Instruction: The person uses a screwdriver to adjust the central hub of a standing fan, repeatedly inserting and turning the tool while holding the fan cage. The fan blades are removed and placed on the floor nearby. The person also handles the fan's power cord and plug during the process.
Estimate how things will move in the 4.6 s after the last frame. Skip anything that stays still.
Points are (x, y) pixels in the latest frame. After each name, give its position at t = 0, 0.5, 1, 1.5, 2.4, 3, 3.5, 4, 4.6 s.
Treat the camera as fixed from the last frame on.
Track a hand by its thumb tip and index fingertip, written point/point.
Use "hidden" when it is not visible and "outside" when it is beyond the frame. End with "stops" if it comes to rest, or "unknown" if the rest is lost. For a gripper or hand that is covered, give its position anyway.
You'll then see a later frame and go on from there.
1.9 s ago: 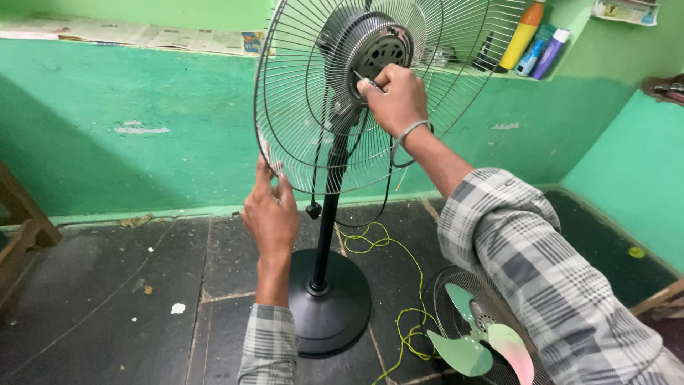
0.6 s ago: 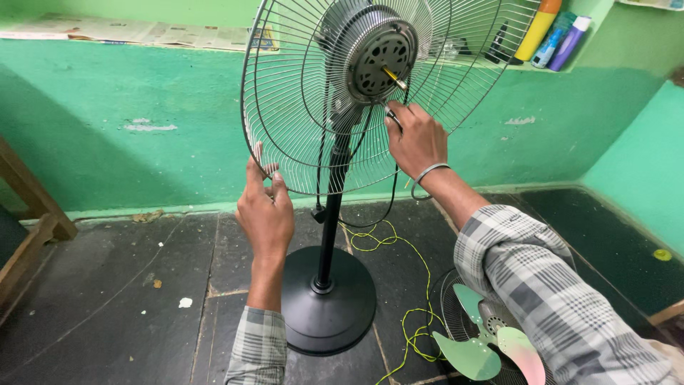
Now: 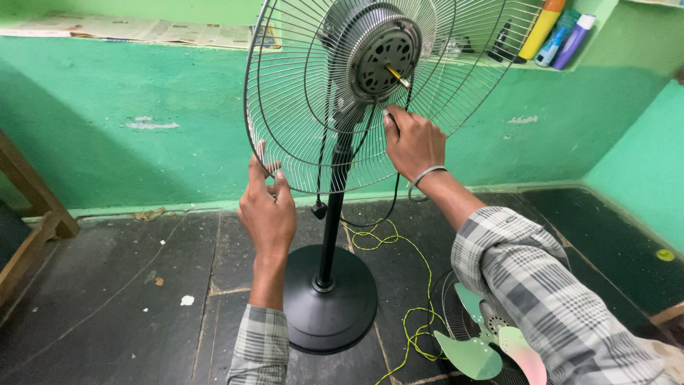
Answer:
right hand: (386, 119)/(389, 115) (385, 121)/(398, 116) (380, 111)/(396, 120) (383, 109)/(395, 134) (388, 99)/(398, 123) (377, 123)/(401, 115) (379, 123)/(401, 116) (381, 116)/(400, 117) (382, 114)/(399, 133)

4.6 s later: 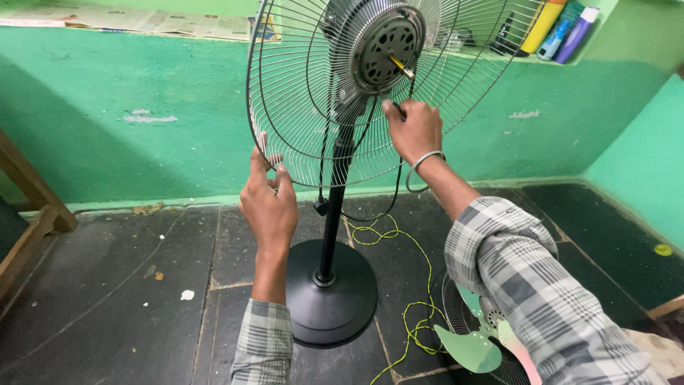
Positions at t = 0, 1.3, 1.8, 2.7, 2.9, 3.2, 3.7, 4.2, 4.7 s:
left hand: (280, 169)/(259, 143) (283, 171)/(261, 143) (283, 170)/(261, 145) (285, 171)/(264, 145) (286, 172)/(265, 147) (285, 173)/(267, 137) (291, 178)/(271, 137) (287, 171)/(265, 138) (292, 177)/(272, 139)
right hand: (384, 108)/(401, 128) (388, 100)/(398, 125) (392, 99)/(400, 119) (387, 106)/(405, 112) (387, 109)/(404, 107) (384, 105)/(395, 104) (385, 99)/(392, 105) (385, 114)/(400, 107) (387, 108)/(394, 109)

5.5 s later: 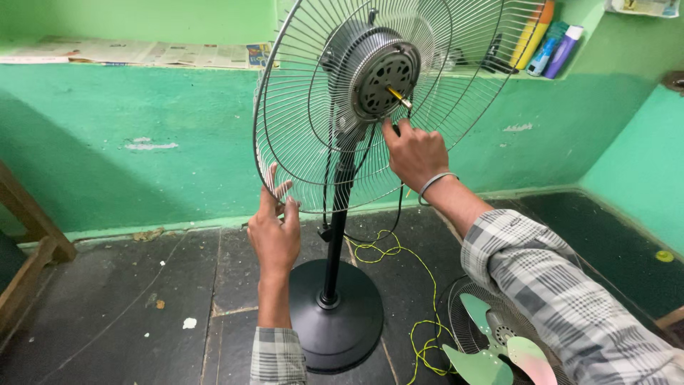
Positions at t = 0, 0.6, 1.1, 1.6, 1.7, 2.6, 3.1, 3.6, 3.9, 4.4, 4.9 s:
small black screwdriver: (393, 128) (393, 126) (390, 138) (438, 232) (440, 240) (432, 279) (434, 280) (436, 277) (439, 282) (452, 251) (442, 122)
left hand: (290, 200)/(271, 164) (295, 201)/(272, 163) (287, 199)/(267, 163) (357, 202)/(359, 194) (451, 275)/(447, 287) (540, 372)/(550, 384) (543, 360)/(552, 367) (528, 318)/(533, 319) (384, 204)/(384, 211) (286, 170)/(271, 162) (301, 174)/(266, 139)
right hand: (397, 143)/(387, 121) (384, 129)/(390, 121) (384, 140)/(391, 136) (430, 229)/(433, 220) (434, 242)/(436, 235) (427, 281)/(428, 271) (428, 283)/(428, 274) (465, 284)/(446, 274) (434, 286)/(434, 276) (446, 256)/(449, 240) (437, 126)/(437, 109)

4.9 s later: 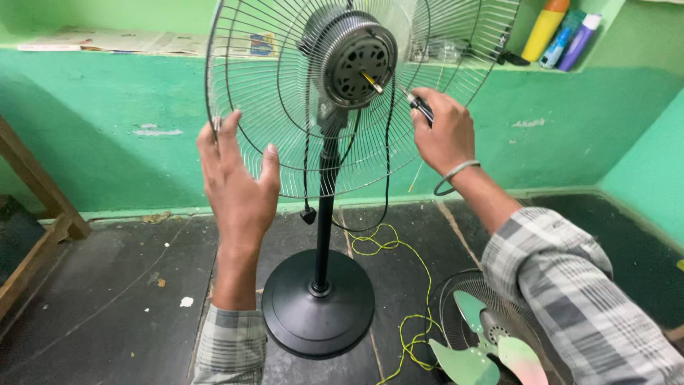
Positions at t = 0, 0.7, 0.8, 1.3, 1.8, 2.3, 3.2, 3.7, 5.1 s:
small black screwdriver: (419, 105) (414, 89) (411, 89) (411, 87) (411, 88) (406, 78) (411, 81) stops
left hand: (270, 151)/(235, 114) (275, 151)/(245, 123) (276, 151)/(246, 125) (276, 150)/(246, 124) (275, 150)/(247, 126) (274, 151)/(248, 127) (264, 151)/(245, 114) (232, 146)/(223, 143) (235, 151)/(228, 144)
right hand: (415, 109)/(414, 91) (412, 99)/(412, 77) (409, 100)/(408, 78) (407, 97)/(407, 74) (409, 98)/(408, 76) (408, 92)/(406, 76) (400, 85)/(420, 79) (401, 90)/(421, 74) (401, 88)/(420, 80)

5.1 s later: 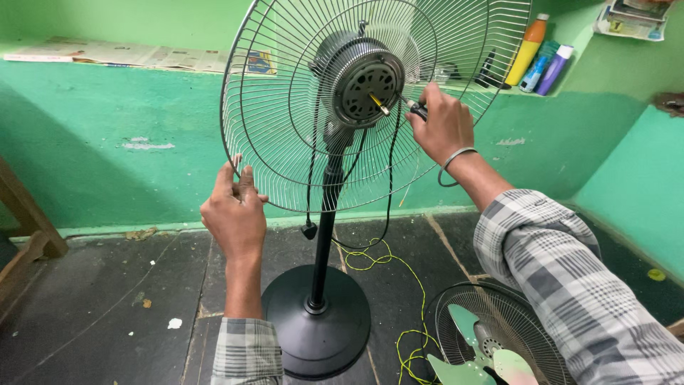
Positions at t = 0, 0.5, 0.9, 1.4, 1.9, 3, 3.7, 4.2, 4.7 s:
small black screwdriver: (416, 108) (415, 103) (416, 107) (415, 101) (416, 106) (417, 102) (411, 105) (409, 143) (420, 114)
right hand: (406, 112)/(425, 104) (406, 106)/(427, 104) (409, 110)/(427, 111) (407, 104)/(425, 99) (409, 115)/(428, 99) (407, 111)/(427, 95) (405, 100)/(419, 106) (409, 128)/(400, 142) (411, 120)/(413, 96)

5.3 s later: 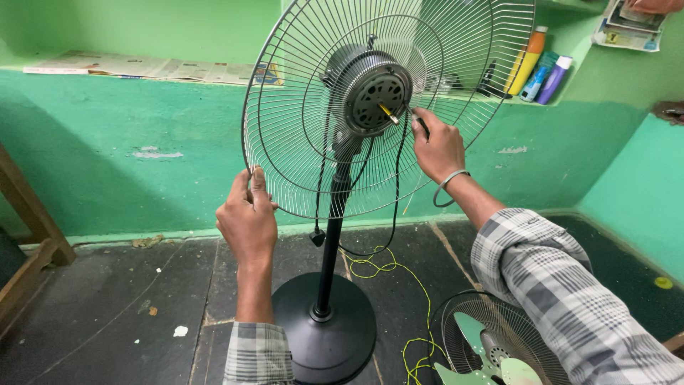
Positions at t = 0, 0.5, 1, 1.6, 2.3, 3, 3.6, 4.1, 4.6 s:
small black screwdriver: (420, 123) (420, 119) (422, 113) (418, 114) (421, 115) (422, 115) (416, 113) stops
left hand: (259, 170)/(257, 173) (258, 170)/(259, 173) (260, 172)/(259, 174) (259, 170)/(258, 175) (260, 170)/(256, 173) (260, 172)/(261, 174) (261, 171)/(260, 175) (267, 177)/(260, 177) (267, 181)/(263, 176)
right hand: (414, 122)/(414, 110) (414, 120)/(425, 112) (414, 115)/(426, 116) (411, 116)/(427, 117) (413, 114)/(429, 117) (414, 118)/(428, 113) (413, 119)/(425, 115) (412, 121)/(422, 117) (411, 113)/(417, 116)

